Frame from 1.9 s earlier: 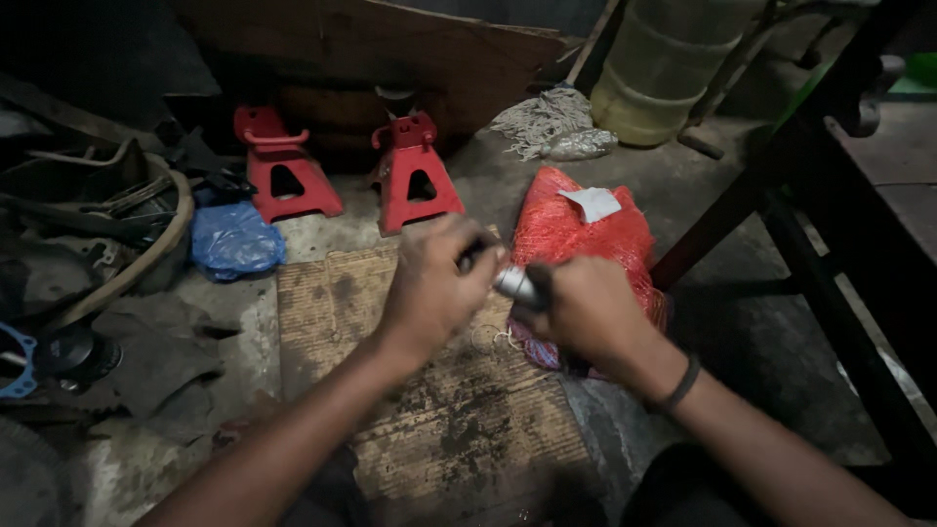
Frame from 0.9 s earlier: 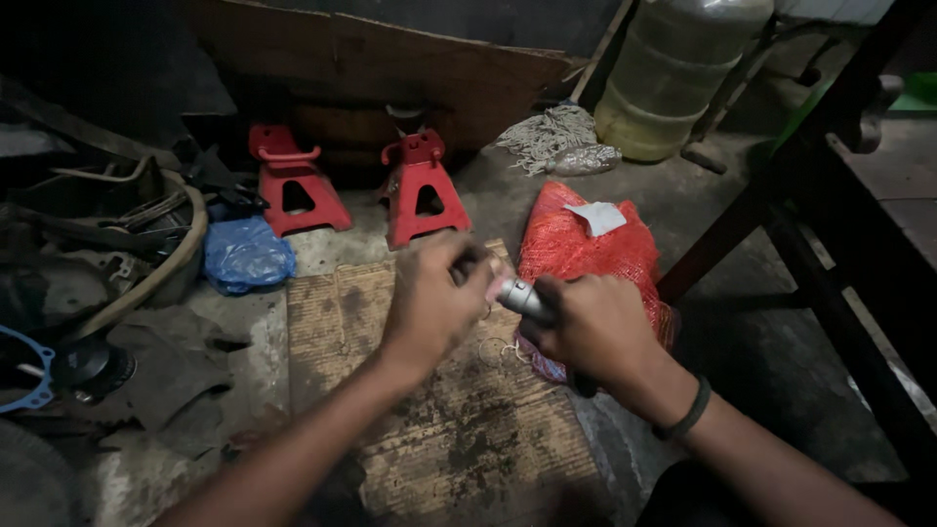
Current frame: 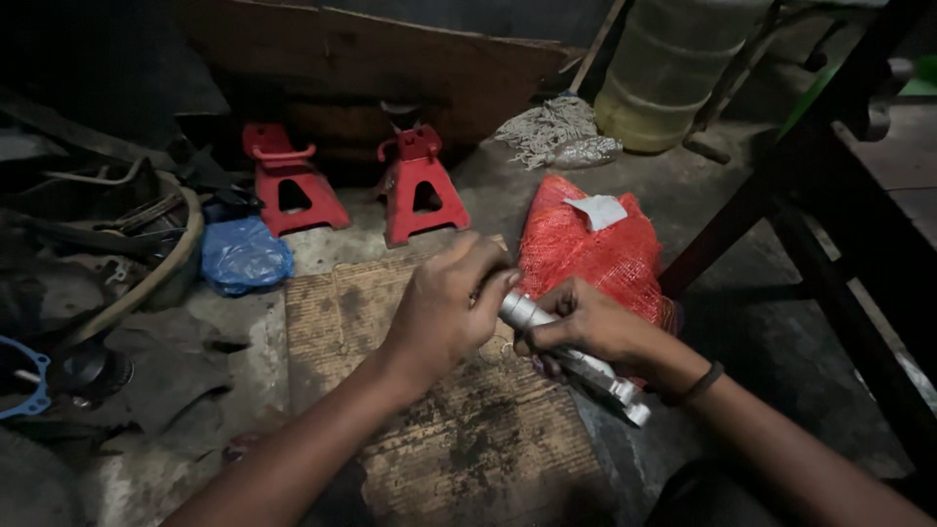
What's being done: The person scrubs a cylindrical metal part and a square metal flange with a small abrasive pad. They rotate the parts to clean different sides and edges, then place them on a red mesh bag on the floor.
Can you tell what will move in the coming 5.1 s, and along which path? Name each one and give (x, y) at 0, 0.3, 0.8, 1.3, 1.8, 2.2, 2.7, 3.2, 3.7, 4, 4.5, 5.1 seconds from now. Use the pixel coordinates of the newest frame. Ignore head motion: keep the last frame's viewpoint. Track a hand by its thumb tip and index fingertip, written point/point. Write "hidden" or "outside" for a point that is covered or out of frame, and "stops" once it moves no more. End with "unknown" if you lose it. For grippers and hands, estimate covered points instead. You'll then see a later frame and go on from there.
silver metal pipe with square flange: (571, 356) (572, 342) (569, 341) (561, 330) (562, 325) (569, 331) (569, 320) (561, 321) (571, 326) (566, 329) (575, 335) (572, 335)
small reddish abrasive pad: (502, 281) (502, 273) (503, 266) (458, 265) (554, 313) (550, 315) (544, 317) (548, 308) (497, 275) (555, 323) (567, 343) (558, 314)
left hand: (513, 276)/(504, 267) (505, 292)/(495, 279) (514, 264)/(504, 259) (477, 269)/(462, 260) (546, 317)/(572, 312) (546, 347)/(579, 329) (544, 320)/(542, 314) (550, 305)/(547, 294) (501, 275)/(492, 258) (553, 313)/(570, 286) (542, 374)/(582, 344) (515, 334)/(581, 309)
right hand: (529, 344)/(523, 347) (535, 325)/(534, 343) (525, 310)/(519, 341) (557, 245)/(530, 309) (563, 247)/(530, 273) (558, 249)/(536, 279) (570, 243)/(534, 274) (563, 243)/(525, 278) (565, 236)/(531, 274) (559, 239)/(527, 274) (560, 245)/(534, 284) (559, 249)/(534, 283)

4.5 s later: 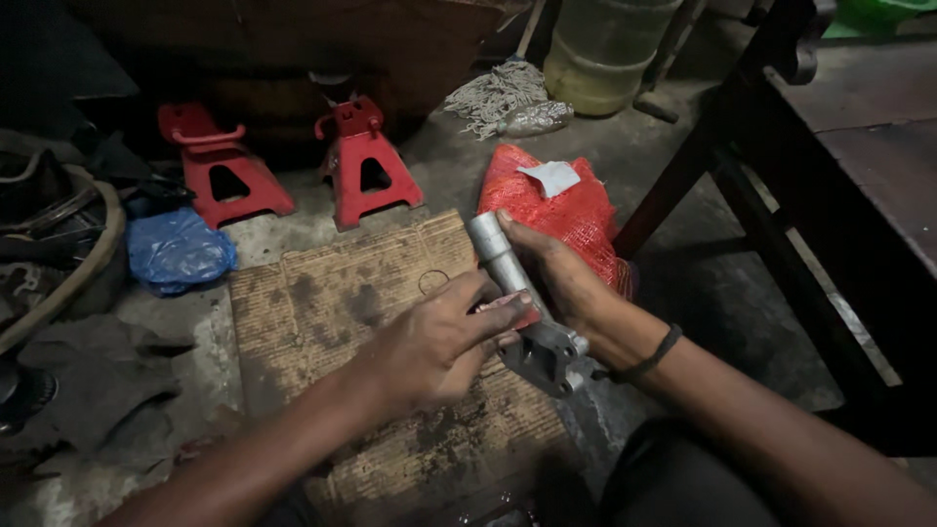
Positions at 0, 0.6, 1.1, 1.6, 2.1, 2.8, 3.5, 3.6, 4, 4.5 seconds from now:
silver metal pipe with square flange: (526, 303) (522, 303) (529, 301) (528, 297) (529, 300) (523, 298) (513, 270) (507, 262) (498, 262) (482, 271)
small reddish abrasive pad: (515, 312) (505, 283) (523, 281) (526, 286) (520, 291) (497, 282) (476, 275) (484, 285) (464, 273) (459, 270)
left hand: (493, 345)/(530, 311) (463, 308)/(526, 275) (501, 324)/(534, 285) (510, 309)/(530, 285) (488, 298)/(527, 279) (470, 323)/(527, 288) (492, 283)/(476, 248) (497, 293)/(472, 268) (474, 275)/(466, 249) (460, 249)/(452, 234)
right hand: (503, 212)/(481, 256) (502, 217)/(480, 254) (501, 211)/(490, 257) (501, 208)/(493, 256) (503, 207)/(483, 254) (504, 209)/(480, 254) (532, 179)/(490, 220) (527, 176)/(493, 212) (530, 184)/(502, 232) (509, 200)/(481, 238)

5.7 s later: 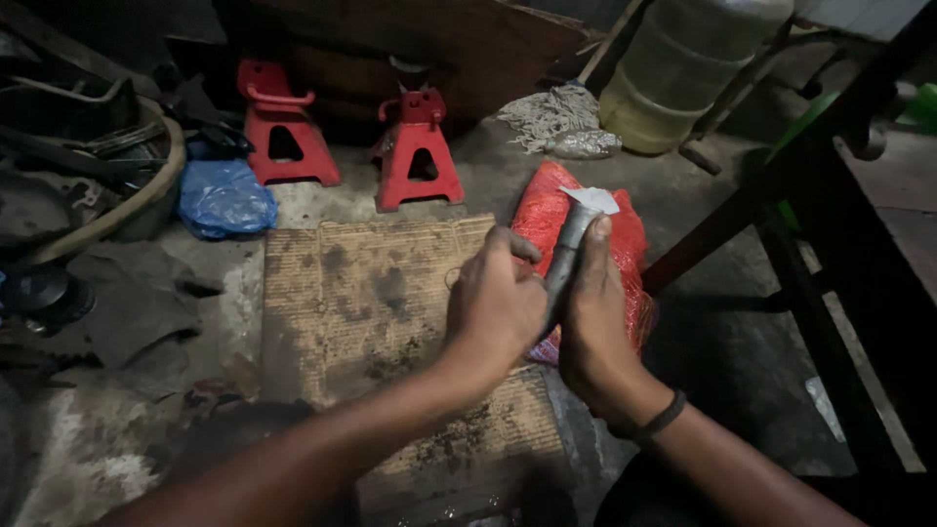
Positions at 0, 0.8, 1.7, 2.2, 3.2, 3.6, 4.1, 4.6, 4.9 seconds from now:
silver metal pipe with square flange: (559, 278) (583, 293) (588, 299) (581, 303) (587, 304) (600, 299) (583, 308) (580, 316) (588, 320)
small reddish abrasive pad: (527, 269) (538, 251) (549, 287) (555, 307) (539, 285) (533, 277) (553, 294) (578, 334) (571, 327)
left hand: (525, 275)/(524, 255) (545, 263)/(537, 256) (527, 324)/(568, 311) (517, 306)/(555, 292) (524, 308)/(531, 303) (526, 291)/(538, 268) (545, 305)/(565, 293) (548, 323)/(582, 334) (510, 328)/(569, 325)
right hand: (607, 226)/(559, 259) (649, 214)/(586, 235) (636, 208)/(587, 256) (626, 218)/(584, 256) (637, 213)/(584, 257) (652, 208)/(600, 254) (624, 218)/(582, 266) (605, 221)/(568, 272) (615, 217)/(576, 268)

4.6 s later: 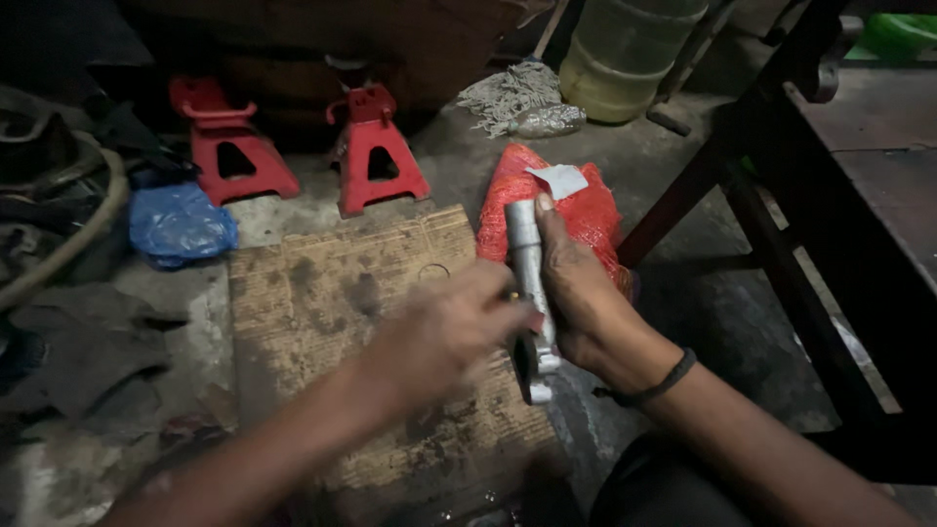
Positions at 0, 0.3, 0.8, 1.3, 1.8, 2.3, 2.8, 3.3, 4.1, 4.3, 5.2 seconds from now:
small reddish abrasive pad: (530, 318) (523, 311) (504, 295) (532, 333) (495, 296) (538, 328) (535, 332) (534, 314) (517, 288) (538, 304) (450, 236)
left hand: (499, 311)/(534, 316) (462, 321)/(521, 310) (492, 310)/(504, 284) (492, 345)/(525, 337) (458, 295)/(493, 288) (478, 321)/(535, 327) (494, 348)/(532, 332) (494, 321)/(528, 302) (528, 309)/(514, 300) (544, 314)/(523, 312) (462, 251)/(447, 245)
right hand: (546, 199)/(517, 255) (555, 194)/(524, 250) (553, 200)/(517, 261) (545, 201)/(522, 255) (546, 203)/(518, 262) (550, 204)/(519, 255) (548, 202)/(514, 263) (532, 205)/(501, 257) (539, 207)/(501, 244) (540, 206)/(499, 249) (546, 201)/(506, 260)

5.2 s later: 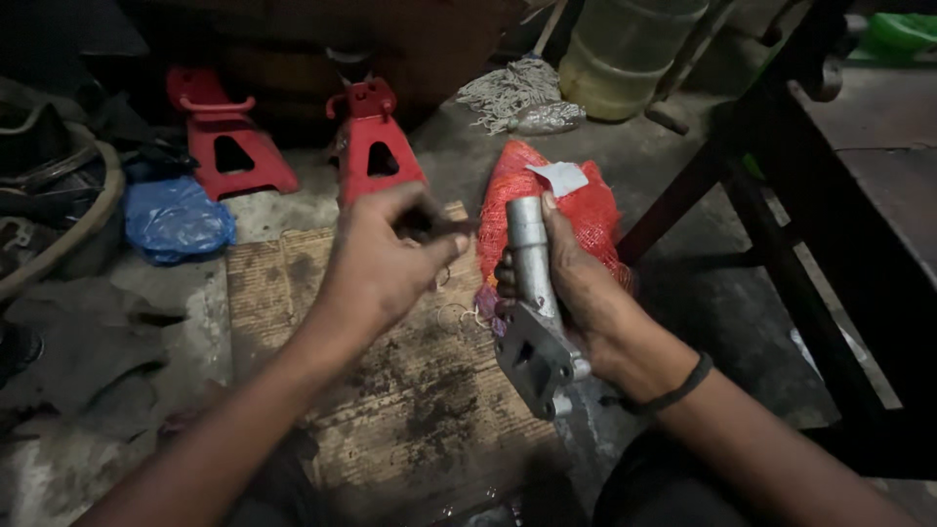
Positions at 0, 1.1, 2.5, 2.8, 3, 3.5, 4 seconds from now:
silver metal pipe with square flange: (537, 305) (537, 319) (535, 336) (531, 340) (532, 334) (527, 303) (528, 241)
small reddish abrasive pad: (454, 230) (524, 291) (565, 324) (546, 303) (530, 285) (498, 251) (470, 242)
left hand: (466, 245)/(450, 238) (529, 291)/(540, 276) (532, 325)/(559, 313) (518, 307)/(543, 300) (503, 319)/(541, 302) (478, 254)/(495, 247) (461, 225)/(472, 236)
right hand: (552, 194)/(510, 254) (531, 213)/(489, 258) (521, 219)/(499, 274) (527, 219)/(492, 266) (526, 219)/(490, 267) (537, 196)/(494, 244) (618, 176)/(542, 188)

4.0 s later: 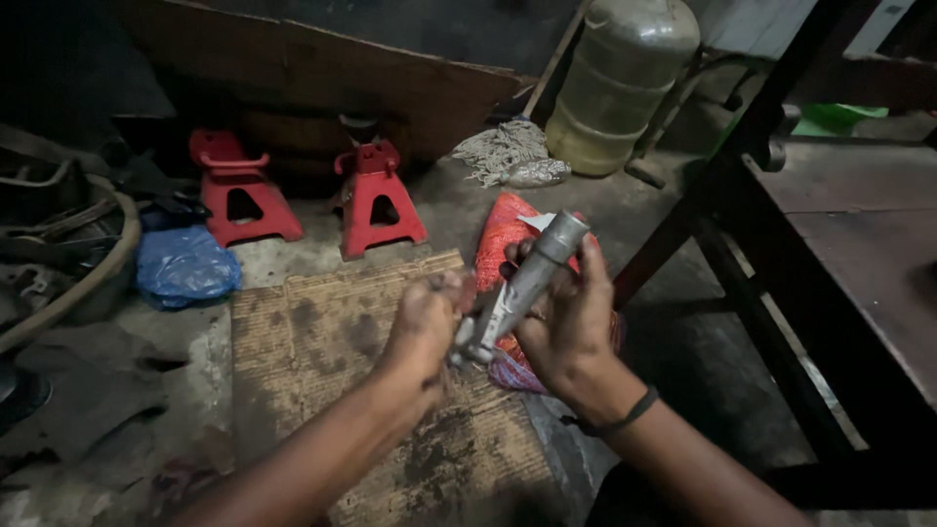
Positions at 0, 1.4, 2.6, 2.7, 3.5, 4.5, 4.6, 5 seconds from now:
silver metal pipe with square flange: (517, 291) (535, 314) (538, 337) (540, 328) (525, 349) (532, 334) (532, 336) (524, 343)
small reddish abrasive pad: (464, 291) (530, 313) (529, 337) (538, 334) (516, 348) (461, 333) (491, 344) (528, 353)
left hand: (456, 277)/(466, 286) (507, 342)/(523, 309) (482, 351)/(520, 328) (487, 345)/(531, 331) (489, 359)/(513, 337) (432, 349)/(452, 325) (437, 363)/(474, 335) (499, 375)/(523, 338)
right hand: (593, 236)/(529, 246) (562, 269)/(524, 285) (560, 285)/(515, 282) (562, 285)/(514, 294) (541, 296)/(497, 304) (555, 280)/(514, 290) (553, 279)/(506, 298) (544, 293)/(507, 309)

